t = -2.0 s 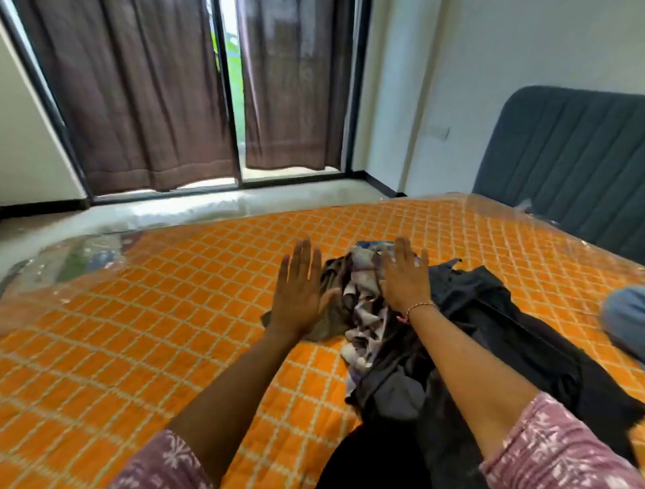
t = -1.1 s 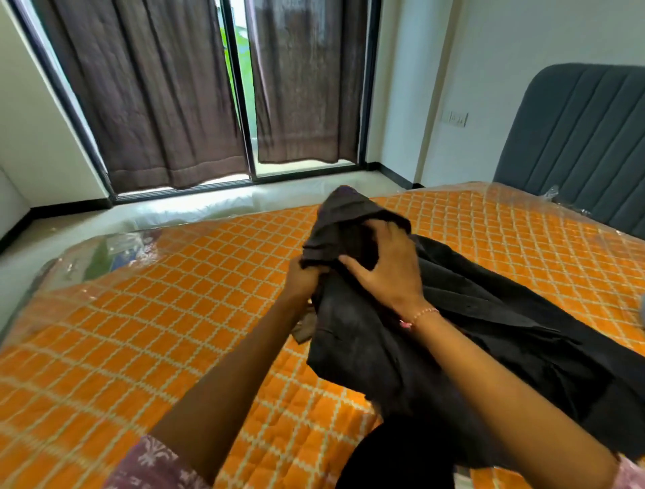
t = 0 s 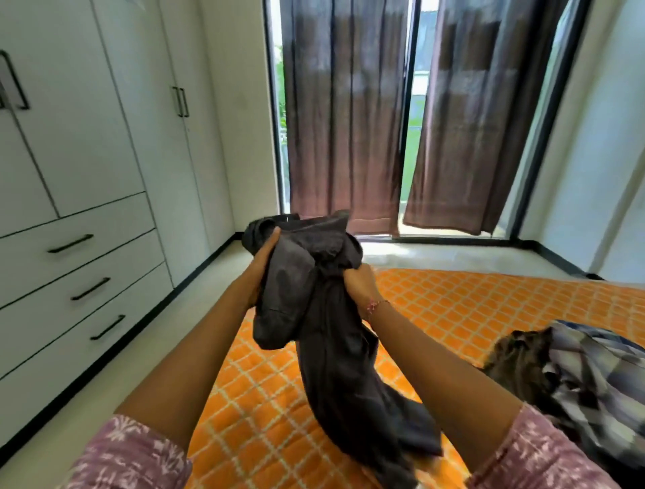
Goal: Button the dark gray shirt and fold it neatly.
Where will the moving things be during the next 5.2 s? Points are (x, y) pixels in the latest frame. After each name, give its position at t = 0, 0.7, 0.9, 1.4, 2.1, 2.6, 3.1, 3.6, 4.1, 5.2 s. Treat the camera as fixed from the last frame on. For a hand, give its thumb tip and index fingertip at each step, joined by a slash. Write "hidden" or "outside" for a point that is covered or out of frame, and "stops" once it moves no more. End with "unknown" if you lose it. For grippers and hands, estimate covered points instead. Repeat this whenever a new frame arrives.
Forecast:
dark gray button-up shirt: (328, 328) (253, 314) (275, 317) (255, 405) (279, 403) (276, 354) (283, 336) (300, 334) (306, 304) (318, 334)
left hand: (283, 230)/(301, 253) (229, 214)/(238, 210) (245, 226)/(259, 220) (287, 419)/(277, 415) (235, 324)/(243, 326) (212, 240)/(218, 247) (219, 229)/(213, 226) (245, 183)/(252, 187) (251, 181)/(254, 173) (274, 221)/(268, 225)
right hand: (336, 272)/(332, 271) (311, 213)/(322, 237) (299, 193)/(327, 170) (286, 446)/(282, 410) (294, 322)/(302, 313) (319, 284)/(330, 279) (362, 222)/(362, 218) (268, 275)/(274, 276) (372, 161)/(370, 159) (354, 226)/(361, 220)

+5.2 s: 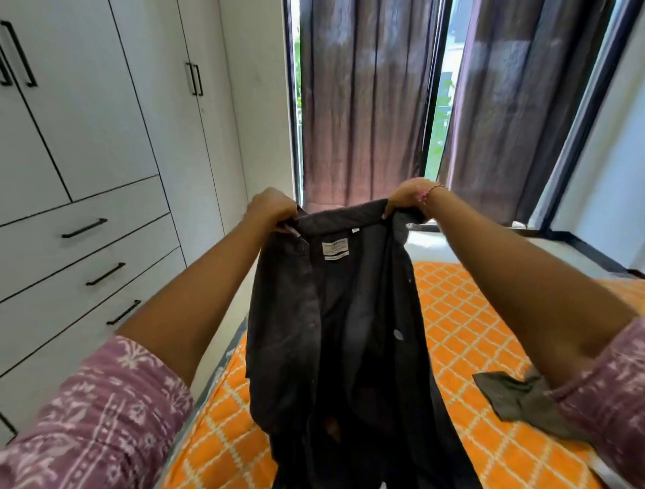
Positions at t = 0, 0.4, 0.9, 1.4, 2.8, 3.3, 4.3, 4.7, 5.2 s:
dark gray button-up shirt: (348, 358) (338, 335) (337, 345) (342, 395) (332, 469) (318, 483) outside outside outside
left hand: (293, 214)/(286, 218) (289, 232)/(288, 227) (304, 230)/(301, 230) (339, 377)/(319, 346) (311, 390)/(311, 397) (300, 383)/(301, 386) (310, 367)/(307, 383) (304, 381)/(303, 377) (311, 408)/(316, 412)
right hand: (386, 220)/(396, 214) (369, 240)/(366, 248) (356, 232)/(358, 234) (344, 360)/(354, 342) (344, 376)/(343, 383) (313, 385)/(314, 394) (314, 380)/(312, 385) (313, 382)/(313, 387) (324, 359)/(323, 361)

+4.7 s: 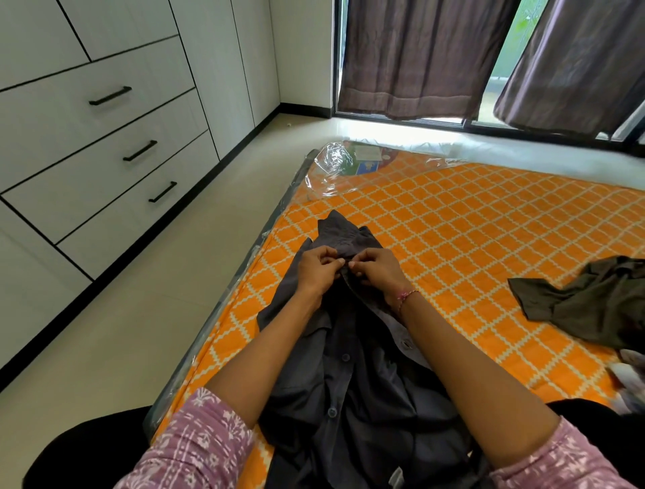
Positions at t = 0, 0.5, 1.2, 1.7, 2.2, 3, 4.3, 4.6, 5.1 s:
dark gray button-up shirt: (353, 358) (356, 353) (365, 358) (361, 361) (360, 363) (358, 367) (364, 356) (362, 362) (369, 363)
left hand: (341, 262)/(340, 258) (346, 287)/(350, 290) (355, 300)/(357, 300) (353, 297)/(357, 298) (358, 294)/(362, 294) (356, 303)/(359, 300) (366, 295)/(366, 297) (366, 323)/(363, 324) (373, 322)/(372, 324)
right hand: (350, 263)/(350, 267) (362, 245)/(362, 246) (372, 295)/(372, 293) (369, 301)/(370, 299) (371, 299)/(369, 292) (365, 303)/(362, 306) (372, 259)/(373, 260) (378, 319)/(390, 312) (389, 320)/(397, 326)

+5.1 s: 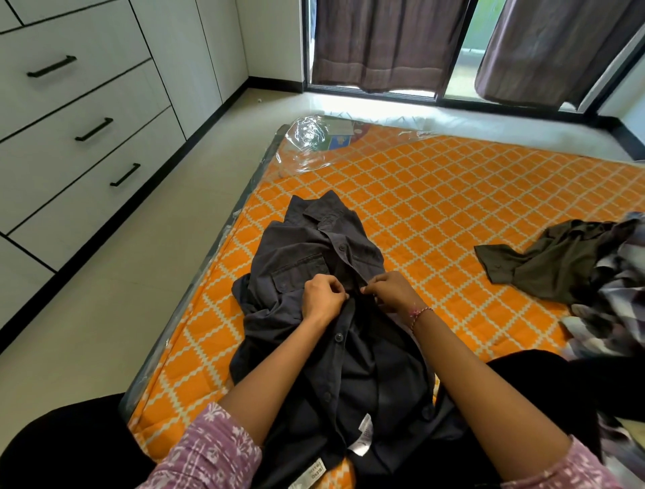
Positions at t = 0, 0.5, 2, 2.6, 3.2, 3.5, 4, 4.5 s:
dark gray button-up shirt: (343, 333) (333, 336) (336, 340) (333, 339) (332, 341) (333, 339) (334, 336) (334, 329)
left hand: (346, 293)/(345, 296) (335, 283)/(340, 281) (343, 292)/(341, 280) (335, 305)/(340, 307) (338, 300)/(341, 301) (336, 297)/(341, 296) (344, 284)/(341, 281) (339, 287)/(339, 277)
right hand: (362, 290)/(368, 295) (348, 285)/(352, 294) (351, 292)/(347, 285) (349, 308)/(353, 300) (352, 297)/(349, 296) (347, 297)/(351, 288) (352, 288)/(364, 281) (342, 257)/(365, 251)

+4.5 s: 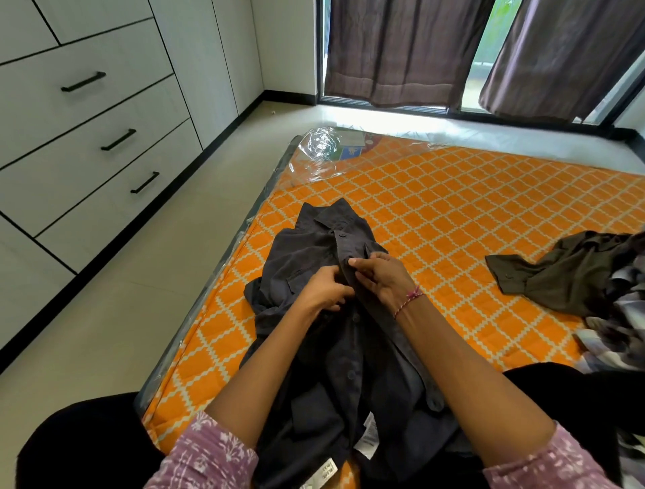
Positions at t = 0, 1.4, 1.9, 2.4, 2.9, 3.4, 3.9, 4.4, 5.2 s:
dark gray button-up shirt: (343, 333) (349, 340) (349, 343) (350, 341) (344, 333) (345, 315) (344, 317) (344, 327) (340, 334)
left hand: (349, 292)/(349, 282) (353, 297)/(357, 297) (354, 298)/(357, 296) (359, 294)/(353, 291) (350, 273)/(348, 267) (350, 279)/(351, 278) (341, 308)/(340, 308) (337, 307)/(338, 309) (357, 316)/(361, 309)
right hand: (352, 262)/(374, 257) (367, 301)/(374, 309) (370, 300)/(365, 307) (361, 298)/(361, 300) (354, 279)/(357, 279) (363, 248)/(367, 248) (355, 318)/(368, 308) (365, 319)/(371, 320) (368, 318)/(368, 321)

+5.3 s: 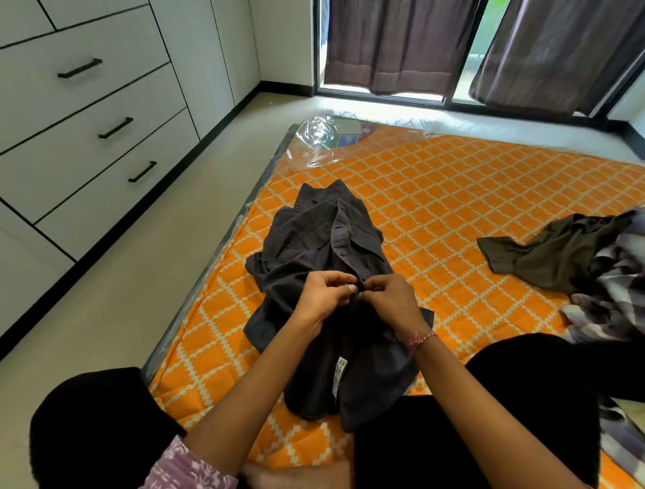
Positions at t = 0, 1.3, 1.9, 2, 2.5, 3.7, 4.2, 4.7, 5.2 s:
dark gray button-up shirt: (338, 308) (339, 303) (341, 301) (341, 303) (339, 300) (331, 283) (341, 283) (334, 284) (330, 282)
left hand: (352, 289)/(356, 282) (353, 282)/(351, 271) (348, 275)/(344, 271) (349, 278)/(345, 272) (348, 273)/(345, 265) (358, 302)/(359, 300) (332, 284)/(329, 285) (355, 295)/(360, 295) (352, 303)/(358, 293)
right hand: (360, 294)/(356, 293) (361, 275)/(356, 279) (356, 268)/(358, 274) (354, 272)/(357, 277) (354, 276)/(358, 278) (368, 295)/(364, 293) (387, 278)/(386, 286) (370, 297)/(370, 292) (365, 305)/(367, 300)

